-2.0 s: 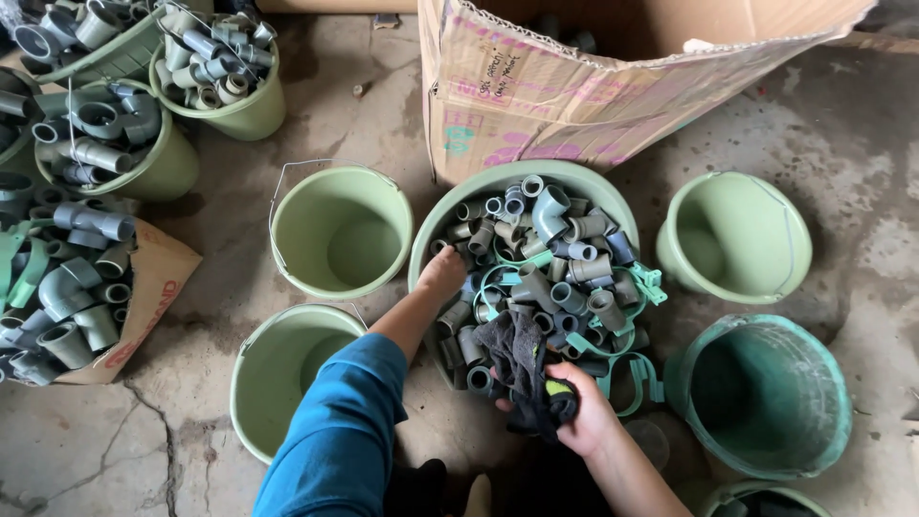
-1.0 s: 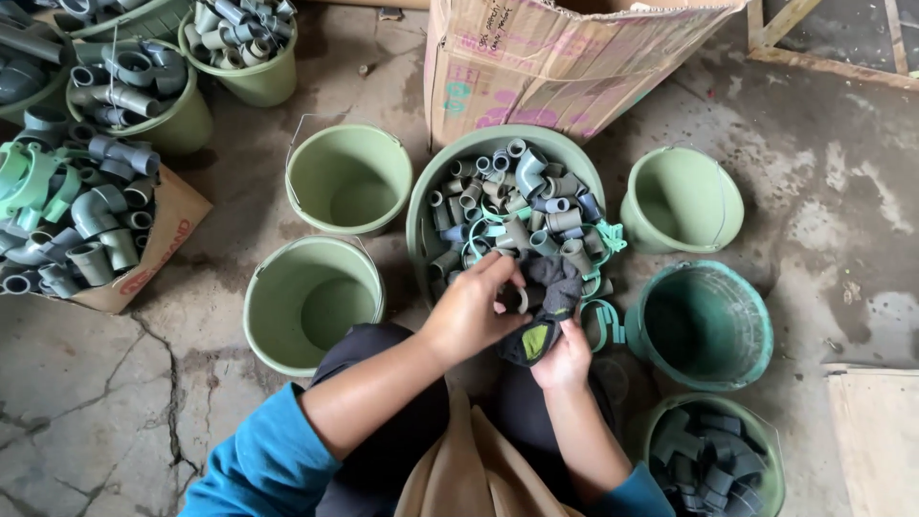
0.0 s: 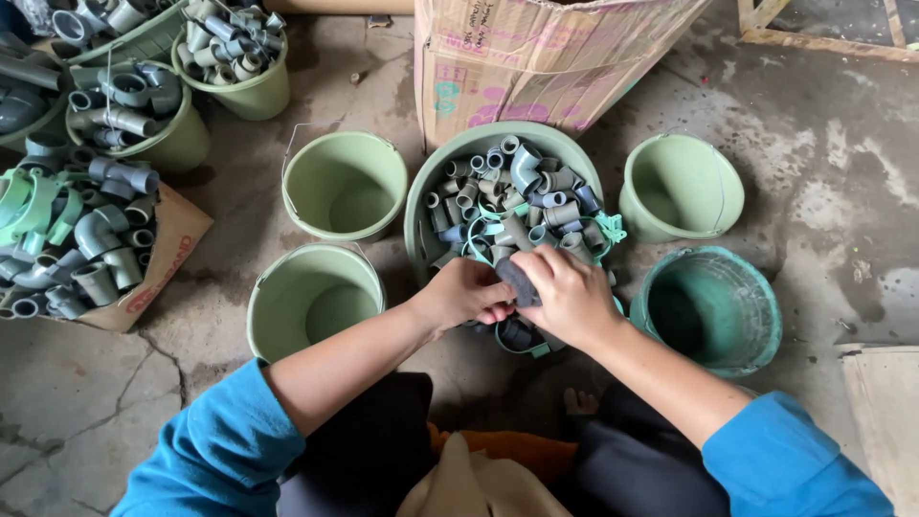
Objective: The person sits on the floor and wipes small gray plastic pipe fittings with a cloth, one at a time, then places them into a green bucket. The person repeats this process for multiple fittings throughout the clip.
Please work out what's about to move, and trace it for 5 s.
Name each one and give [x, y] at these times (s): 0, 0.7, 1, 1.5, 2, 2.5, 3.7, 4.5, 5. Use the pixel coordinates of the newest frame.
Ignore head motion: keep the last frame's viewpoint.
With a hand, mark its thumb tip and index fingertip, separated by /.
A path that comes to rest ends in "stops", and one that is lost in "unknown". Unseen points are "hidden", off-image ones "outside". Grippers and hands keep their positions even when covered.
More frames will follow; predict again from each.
dark gray cloth with lime patch: [518, 281] [607, 337] [580, 235] [570, 277] [639, 272] [638, 239] [634, 242] [599, 253] [595, 262]
small gray pipe coupling: hidden hidden hidden [538, 264] [552, 219] [585, 220] [558, 217] [565, 229] [553, 232]
left hand: [523, 292]/[512, 302] [570, 338]/[560, 297] [579, 210]/[546, 230] [556, 284]/[537, 254] [539, 239]/[536, 202] [553, 238]/[562, 234] [547, 182]/[550, 215] [563, 220]/[585, 184] [563, 254]/[559, 223]
right hand: [510, 302]/[512, 260] [554, 366]/[562, 329] [572, 216]/[583, 218] [543, 293]/[556, 260] [608, 264]/[594, 226] [618, 210]/[631, 193] [614, 231]/[627, 229] [576, 229]/[593, 214] [570, 257]/[572, 235]

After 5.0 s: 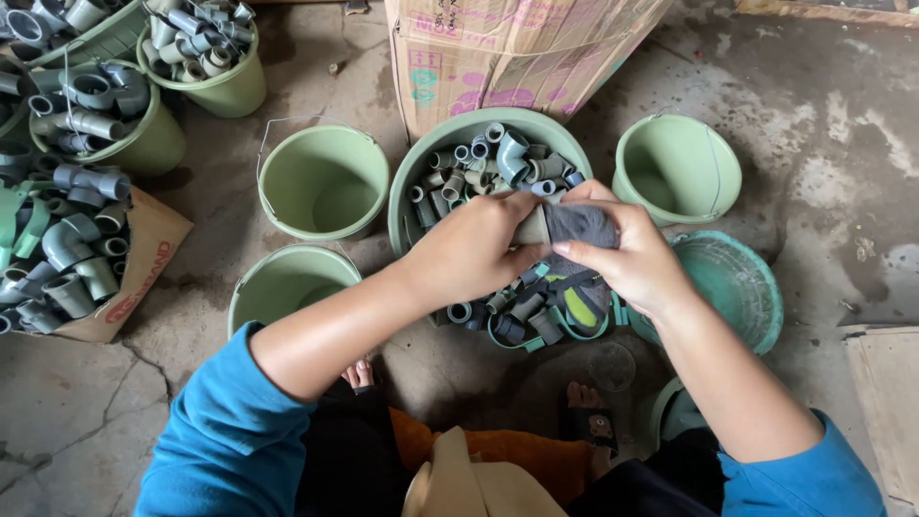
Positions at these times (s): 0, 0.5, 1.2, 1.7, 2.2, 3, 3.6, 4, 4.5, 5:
dark gray cloth with lime patch: [579, 256] [582, 226] [611, 210] [548, 311] [543, 291] [560, 246] [702, 335] [782, 392] [749, 431] [767, 433]
small gray pipe coupling: [533, 225] [524, 260] [523, 219] [541, 281] [541, 243] [569, 186] [834, 345] [835, 473] [778, 458] hidden
left hand: [543, 249]/[539, 216] [543, 218]/[547, 252] [534, 229]/[533, 203] [547, 291]/[552, 268] [549, 259]/[543, 225] [585, 308]/[556, 198] [711, 350]/[727, 304] [825, 398]/[798, 369] [793, 440]/[736, 403] [794, 440]/[745, 400]
right hand: [552, 251]/[554, 228] [551, 253]/[547, 250] [616, 186]/[609, 148] [536, 213]/[535, 226] [576, 199]/[558, 221] [566, 196]/[581, 168] [824, 359]/[848, 331] [823, 486]/[849, 473] [766, 465]/[790, 465] [792, 462]/[808, 455]

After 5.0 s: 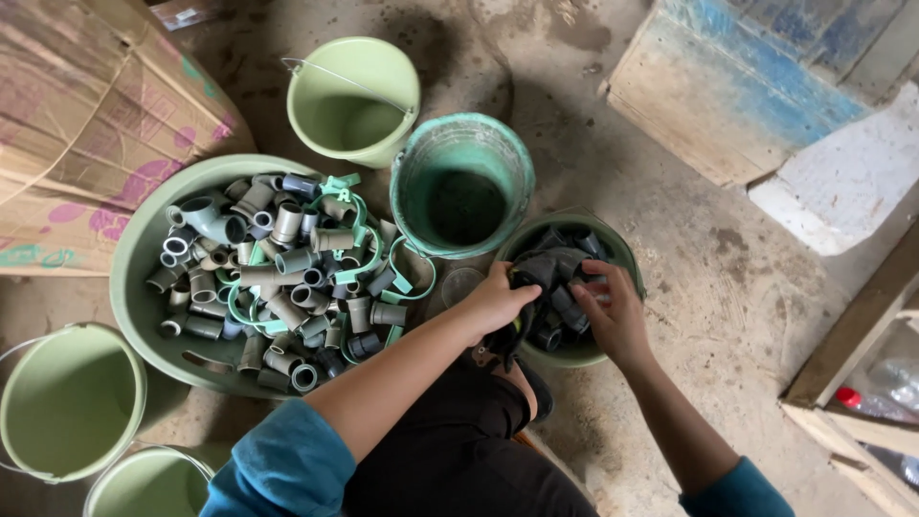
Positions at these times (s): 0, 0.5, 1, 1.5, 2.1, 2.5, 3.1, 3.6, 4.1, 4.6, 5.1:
dark gray cloth with lime patch: [534, 287] [427, 241] [160, 369] [160, 392] [149, 368] [1, 503] [197, 472] [182, 384] [43, 441] [103, 429] [269, 450]
small gray threaded pipe fitting: hidden hidden hidden hidden [43, 404] [55, 437] [78, 501] [96, 450] [110, 412] [114, 446] [118, 491]
left hand: [543, 284]/[512, 269] [427, 275]/[400, 227] [169, 337]/[171, 333] [182, 322]/[185, 321] [54, 429]/[19, 407] outside/[76, 396] outside/[73, 488] [100, 438]/[134, 437] [53, 414]/[130, 410] [92, 443]/[130, 432] outside/[117, 467]
right hand: [574, 288]/[585, 266] [435, 252]/[445, 198] [143, 361]/[133, 319] [146, 392]/[145, 355] [128, 332]/[135, 332] outside [155, 489]/[137, 454] [188, 416]/[180, 378] [88, 459]/outside [112, 428]/[72, 420] [235, 459]/[193, 432]

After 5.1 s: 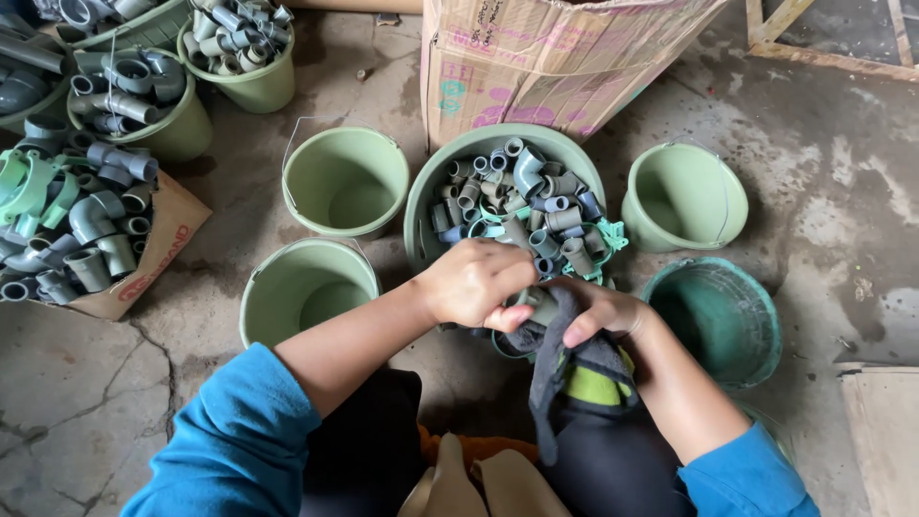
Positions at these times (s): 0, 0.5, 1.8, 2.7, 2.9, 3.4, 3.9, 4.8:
dark gray cloth with lime patch: [574, 366] [546, 278] [544, 285] [556, 232] [517, 251] [553, 272] [581, 269] [551, 303]
small gray threaded pipe fitting: [537, 303] [508, 244] [519, 229] [504, 236] [514, 249] [538, 283] [499, 221] [512, 259]
left hand: [528, 315]/[528, 285] [499, 214]/[491, 240] [517, 241]/[522, 214] [504, 199]/[512, 226] [514, 213]/[536, 251] [571, 320]/[557, 281] [510, 241]/[500, 190] [532, 280]/[513, 250]
right hand: [555, 349]/[522, 300] [532, 268]/[542, 227] [536, 268]/[542, 235] [575, 251]/[580, 197] [499, 282]/[510, 224] [552, 240]/[546, 253] [604, 218]/[576, 218] [531, 286]/[530, 261]

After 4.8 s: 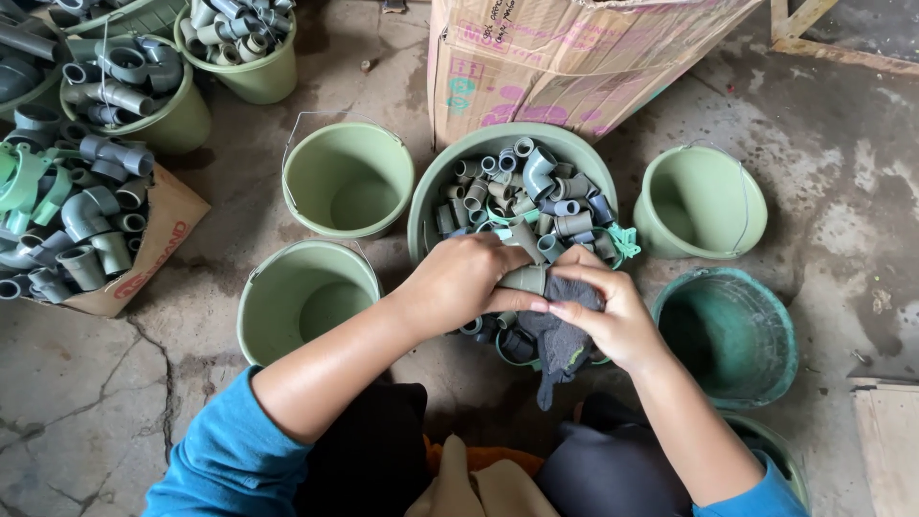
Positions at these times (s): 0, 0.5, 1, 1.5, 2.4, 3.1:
dark gray cloth with lime patch: [564, 327] [570, 290] [580, 339] [563, 324] [547, 321] [549, 316]
small gray threaded pipe fitting: [524, 281] [512, 301] [524, 269] [554, 311] [537, 243] [563, 267]
left hand: [547, 307]/[525, 271] [536, 267]/[532, 337] [545, 301]/[536, 250] [571, 337]/[549, 295] [546, 263]/[544, 226] [570, 355]/[554, 212]
right hand: [543, 309]/[543, 281] [553, 299]/[535, 298] [597, 294]/[586, 270] [599, 281]/[585, 272] [570, 253]/[561, 215] [567, 286]/[560, 258]

